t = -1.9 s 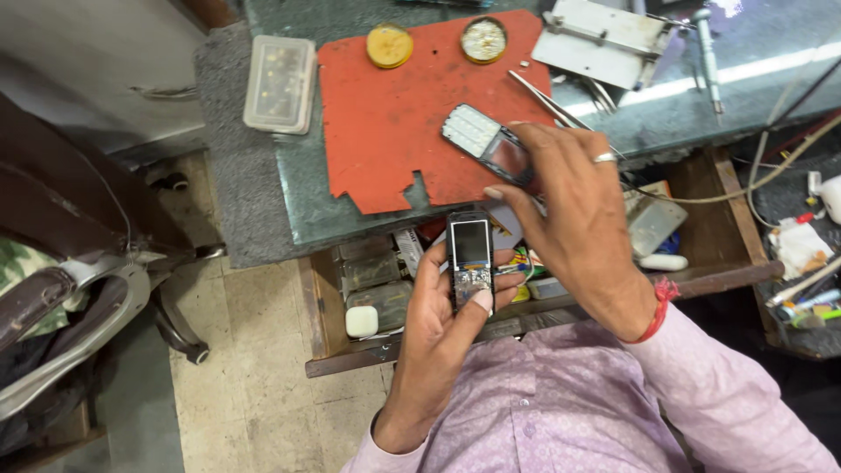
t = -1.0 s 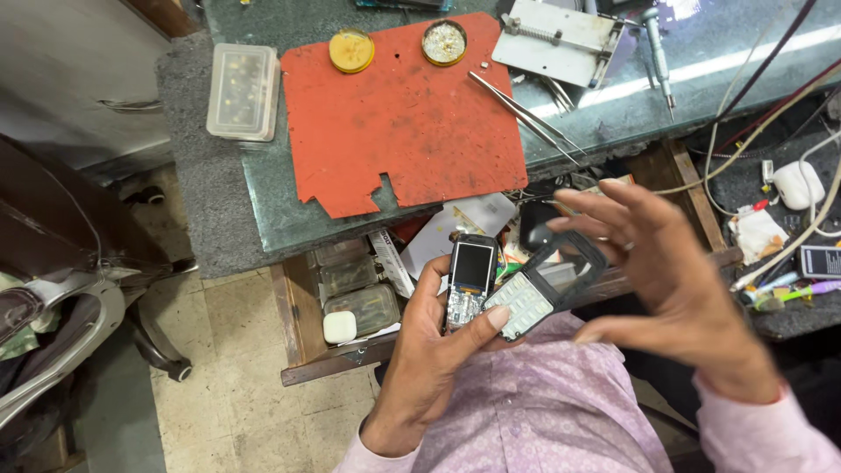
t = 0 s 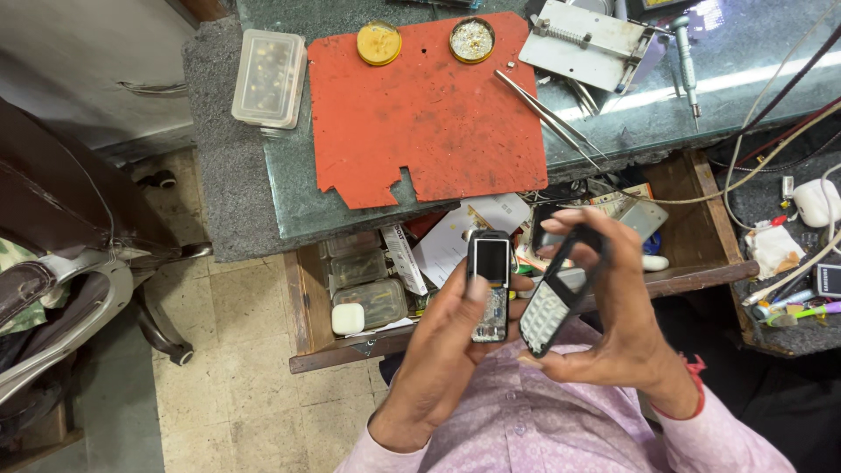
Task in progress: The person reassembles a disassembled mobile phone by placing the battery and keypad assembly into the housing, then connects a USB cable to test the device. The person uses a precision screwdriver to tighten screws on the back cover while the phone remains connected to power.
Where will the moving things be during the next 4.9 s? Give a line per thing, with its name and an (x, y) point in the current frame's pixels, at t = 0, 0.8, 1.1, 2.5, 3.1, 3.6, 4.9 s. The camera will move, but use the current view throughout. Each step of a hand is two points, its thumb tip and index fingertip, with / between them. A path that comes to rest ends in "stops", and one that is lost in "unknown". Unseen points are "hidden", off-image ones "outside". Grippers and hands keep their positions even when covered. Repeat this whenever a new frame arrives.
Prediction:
black mobile phone body: (489, 286) (500, 296) (497, 288) (523, 311) (523, 293) (506, 304) (462, 272)
phone front housing with keypad: (564, 289) (508, 297) (502, 288) (526, 321) hidden hidden hidden
left hand: (477, 282)/(507, 259) (484, 292)/(506, 251) (503, 306)/(500, 242) (500, 351)/(495, 306) (501, 335)/(507, 296) (490, 312)/(489, 285) (481, 287)/(472, 268)
right hand: (524, 354)/(581, 209) (500, 361)/(510, 224) (501, 342)/(509, 233) (569, 305)/(569, 290) (559, 265)/(532, 260) (525, 311)/(517, 286) outside

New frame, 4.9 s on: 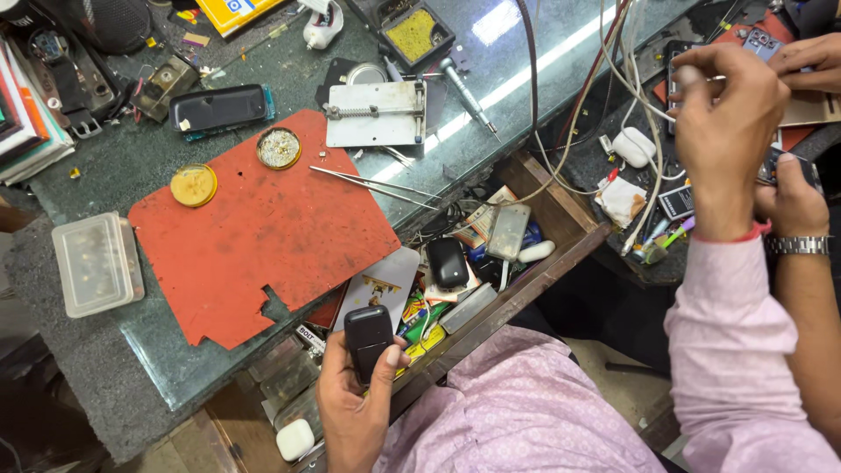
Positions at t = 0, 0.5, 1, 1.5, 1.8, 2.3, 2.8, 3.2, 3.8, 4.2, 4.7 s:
black mobile phone body: (371, 343) (369, 335) (369, 334) (352, 346) (395, 368) (436, 362) (494, 395) (480, 374) (317, 357) (159, 195) (199, 215)
white USB cable: (650, 105) (634, 67) (705, 13) (609, 169) (542, 278) (533, 318) (381, 340) (520, 227) (331, 237) (243, 192) (259, 206)
left hand: (392, 349)/(380, 334) (389, 343)/(378, 326) (389, 342)/(379, 329) (374, 347)/(371, 316) (391, 367)/(425, 318) (447, 368)/(480, 327) (478, 380)/(496, 353) (464, 368)/(483, 344) (324, 335)/(315, 297) (87, 211)/(78, 154) (134, 231)/(157, 178)
right hand: (693, 74)/(680, 61) (639, 46)/(659, 26) (706, 0)/outside (720, 156)/(720, 152) (637, 221)/(640, 187) (614, 231)/(630, 226) (446, 296)/(418, 238) (355, 354)/(332, 291) (335, 247)/(299, 242) (257, 196)/(238, 176) (282, 211)/(265, 196)

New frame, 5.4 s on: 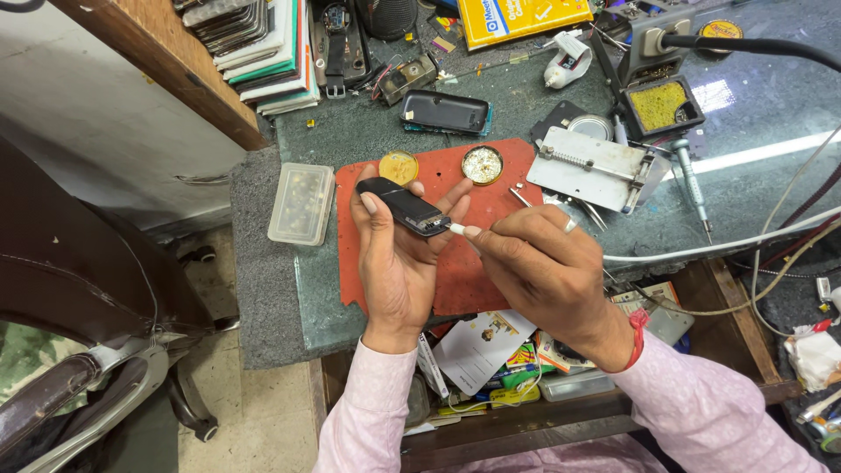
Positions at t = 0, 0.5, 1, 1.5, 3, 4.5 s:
black mobile phone body: (402, 206) (399, 209) (442, 188) (478, 201) (465, 191) (466, 200)
phone front housing with keypad: hidden hidden (442, 188) (478, 201) (465, 191) (466, 200)
white USB cable: (461, 230) (462, 230) (662, 283) (525, 296) (516, 296) (479, 261)
metal circuit board holder: (589, 169) (589, 169) (589, 169) (589, 169) (607, 103) (602, 114)
metal tweezers: (520, 197) (520, 197) (520, 197) hidden (548, 122) (552, 135)
left hand: (362, 201)/(374, 163) (366, 203)/(365, 167) (431, 203)/(373, 147) (462, 212)/(444, 164) (467, 216)/(426, 154) (452, 214)/(429, 164)
right hand: (479, 243)/(474, 229) (485, 247)/(473, 232) (492, 239)/(494, 234) (501, 227)/(494, 222) (555, 140)/(570, 132) (503, 214)/(484, 177)

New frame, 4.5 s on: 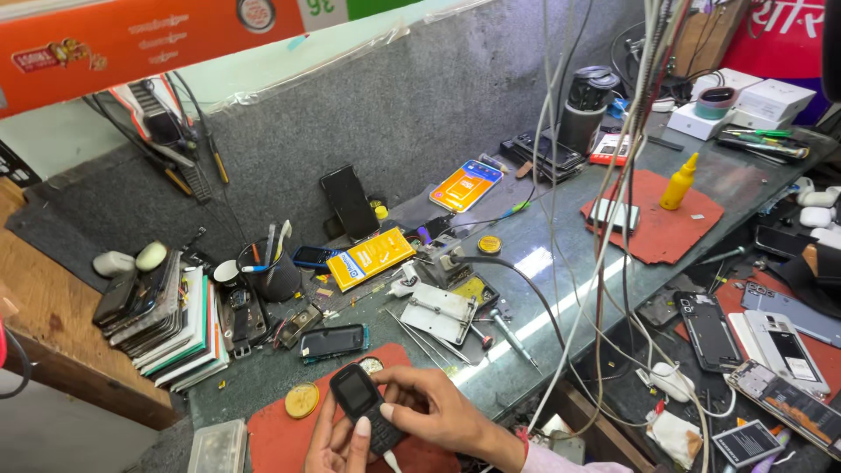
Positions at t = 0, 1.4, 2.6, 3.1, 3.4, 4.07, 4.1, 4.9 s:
black mobile phone body: (367, 409) (357, 403) (367, 404) (366, 406) (368, 407) (349, 423) (345, 422) (360, 454)
white USB cable: (393, 462) hidden outside outside outside (530, 425) (529, 428) (444, 444)
left hand: (363, 425)/(334, 387) (359, 387)/(322, 347) (369, 424)/(337, 379) (369, 424)/(339, 380) (370, 424)/(338, 380) (288, 452)/(279, 426) (290, 452)/(281, 426) outside/(360, 422)
right hand: (389, 411)/(369, 386) (381, 410)/(364, 386) (393, 409)/(377, 380) (393, 411)/(375, 383) (394, 410)/(378, 382) (394, 444)/(369, 415) (391, 448)/(362, 418) (495, 338)/(494, 324)

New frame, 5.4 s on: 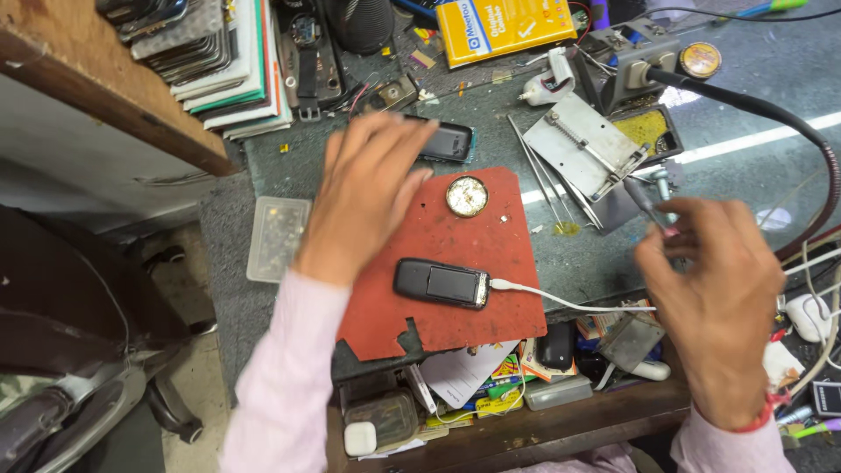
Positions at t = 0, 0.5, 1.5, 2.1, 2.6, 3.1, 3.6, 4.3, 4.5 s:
precision screwdriver with red cap: (650, 213) (655, 261) (563, 237) (522, 228) (510, 255) (502, 262) (520, 258) stops
black phone back cover: (436, 139) (431, 144) (439, 240) stops
left hand: (425, 179)/(429, 124) (424, 175)/(437, 119) (443, 270)/(444, 212) (424, 251)/(419, 218) (454, 273)/(438, 247) (447, 273)/(440, 259) (473, 302)/(453, 255) (483, 320)/(463, 270) (483, 320)/(461, 270)
right hand: (653, 235)/(668, 208) (663, 263)/(675, 253) (552, 242)/(586, 200) (510, 235)/(534, 198) (503, 259)/(534, 230) (491, 268)/(523, 240) (516, 262)/(529, 222) stops

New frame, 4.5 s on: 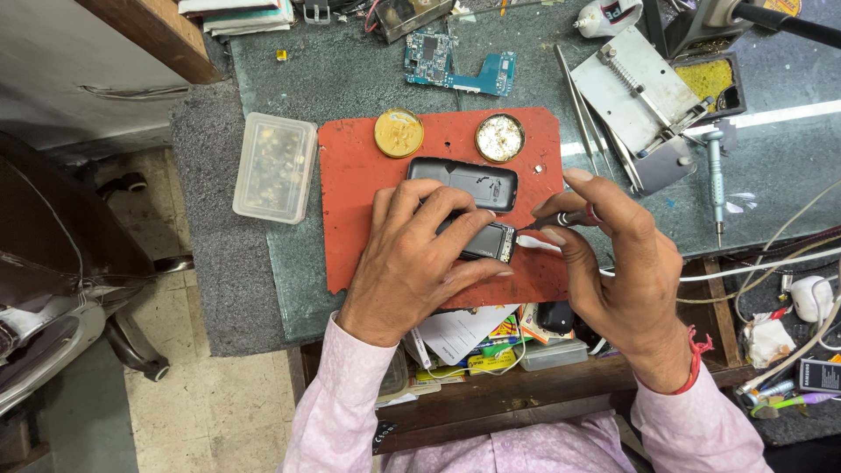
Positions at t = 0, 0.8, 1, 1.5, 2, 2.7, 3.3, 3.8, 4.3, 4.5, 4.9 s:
precision screwdriver with red cap: (562, 218) (541, 223) (543, 222) (542, 219) (540, 218) (531, 224) (525, 229) (540, 220) (555, 170) (543, 170) (545, 175)
left hand: (501, 278)/(485, 221) (504, 278)/(484, 223) (504, 278)/(484, 223) (490, 279)/(473, 218) (461, 276)/(447, 216) (461, 276)/(446, 216) (462, 276)/(445, 218) (460, 278)/(445, 220) (463, 276)/(446, 219) (466, 276)/(445, 219) (468, 262)/(446, 213)
right hand: (555, 222)/(586, 177) (541, 216)/(549, 183) (544, 214)/(549, 187) (551, 227)/(544, 193) (541, 236)/(550, 206) (531, 234)/(541, 206) (553, 234)/(532, 216) (530, 235)/(541, 202) (537, 181)/(574, 141) (528, 179)/(561, 143) (534, 183)/(571, 149)

